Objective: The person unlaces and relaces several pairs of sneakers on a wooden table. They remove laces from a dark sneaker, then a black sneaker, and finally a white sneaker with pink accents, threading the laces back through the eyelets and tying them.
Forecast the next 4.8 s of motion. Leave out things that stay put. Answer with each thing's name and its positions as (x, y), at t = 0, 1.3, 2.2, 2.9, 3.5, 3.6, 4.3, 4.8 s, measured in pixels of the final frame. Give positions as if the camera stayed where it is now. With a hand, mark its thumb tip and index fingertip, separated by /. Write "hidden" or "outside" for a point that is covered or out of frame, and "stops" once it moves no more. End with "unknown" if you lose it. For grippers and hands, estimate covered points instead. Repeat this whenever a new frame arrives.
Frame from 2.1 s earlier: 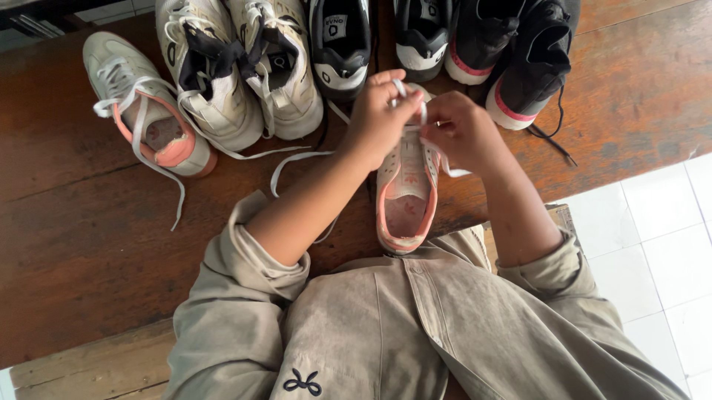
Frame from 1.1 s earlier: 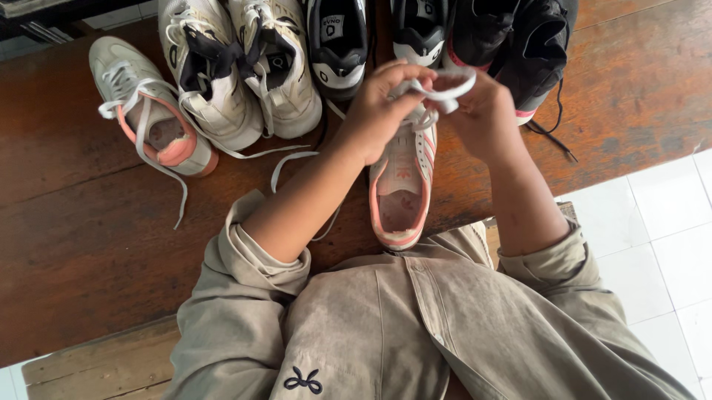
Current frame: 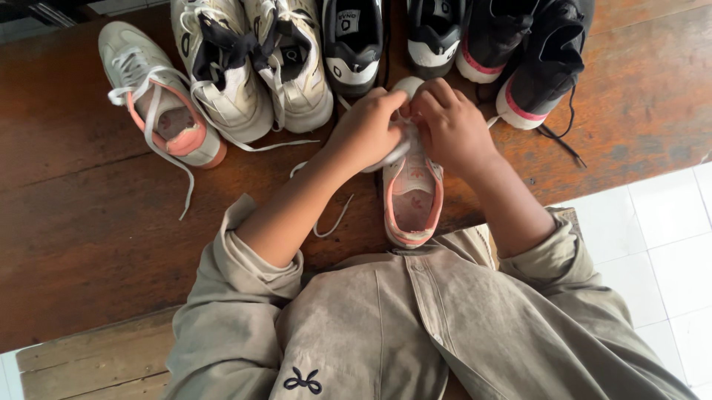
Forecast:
white sneaker with pink accents: (413, 169) (417, 167) (430, 171) (412, 162) (405, 156) (399, 145) (140, 169) (124, 185)
left hand: (401, 127)/(398, 117) (410, 89)/(406, 90) (441, 78)/(445, 72) (405, 115)/(402, 102) (403, 144)/(378, 107) (397, 148)/(365, 103) (49, 229)/outside (28, 205)/outside
right hand: (422, 122)/(420, 111) (405, 115)/(406, 87) (414, 115)/(415, 93) (481, 99)/(495, 104) (405, 149)/(417, 106) (397, 147)/(406, 103) (91, 218)/(45, 191) (164, 216)/(129, 191)

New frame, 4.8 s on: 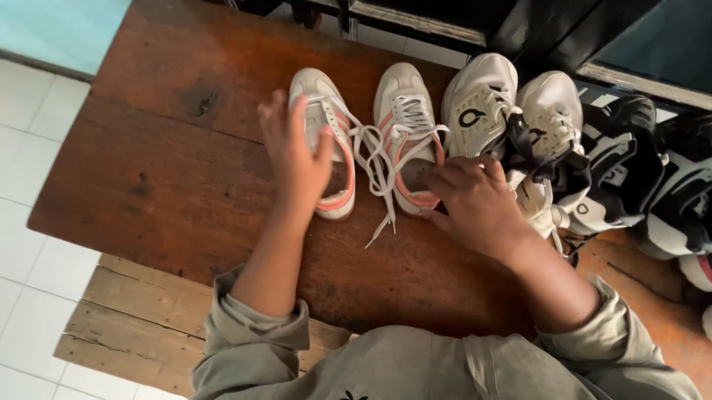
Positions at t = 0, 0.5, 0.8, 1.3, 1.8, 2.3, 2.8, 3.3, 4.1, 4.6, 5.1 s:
white sneaker with pink accents: (324, 140) (310, 121) (322, 107) stops
white sneaker with pink accents: (408, 136) (397, 119) (437, 117) (602, 245) (593, 253) (578, 272) (569, 264) (567, 269) (578, 271) (575, 274) (578, 280)
left hand: (332, 133)/(312, 101) (381, 159)/(365, 121) (446, 191)/(410, 110) (606, 301)/(644, 239) (637, 291)/(646, 275) (632, 289)/(625, 284) (630, 262)/(637, 251) (631, 277)/(653, 276) (643, 280)/(664, 268) (628, 275)/(642, 267) (659, 285)/(688, 274)
right hand: (429, 209)/(424, 176) (417, 213)/(412, 190) (460, 245)/(450, 222) (672, 332)/(694, 308) (656, 322)/(692, 309) (652, 322)/(668, 303) outside outside (649, 309)/(663, 301) outside outside/(707, 320)

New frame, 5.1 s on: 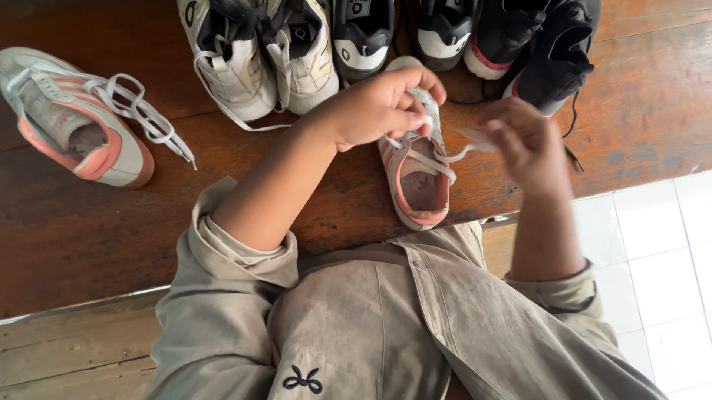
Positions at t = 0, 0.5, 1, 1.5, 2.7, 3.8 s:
left hand: (418, 124)/(437, 99) (407, 102)/(423, 89) (391, 65)/(420, 61) (409, 122)/(414, 122) (416, 132)/(403, 135) (434, 134)/(422, 133)
right hand: (492, 122)/(484, 131) (479, 120)/(474, 101) (414, 139)/(412, 117) (462, 98)/(458, 88) (450, 150)/(450, 144) (439, 123)/(434, 115)

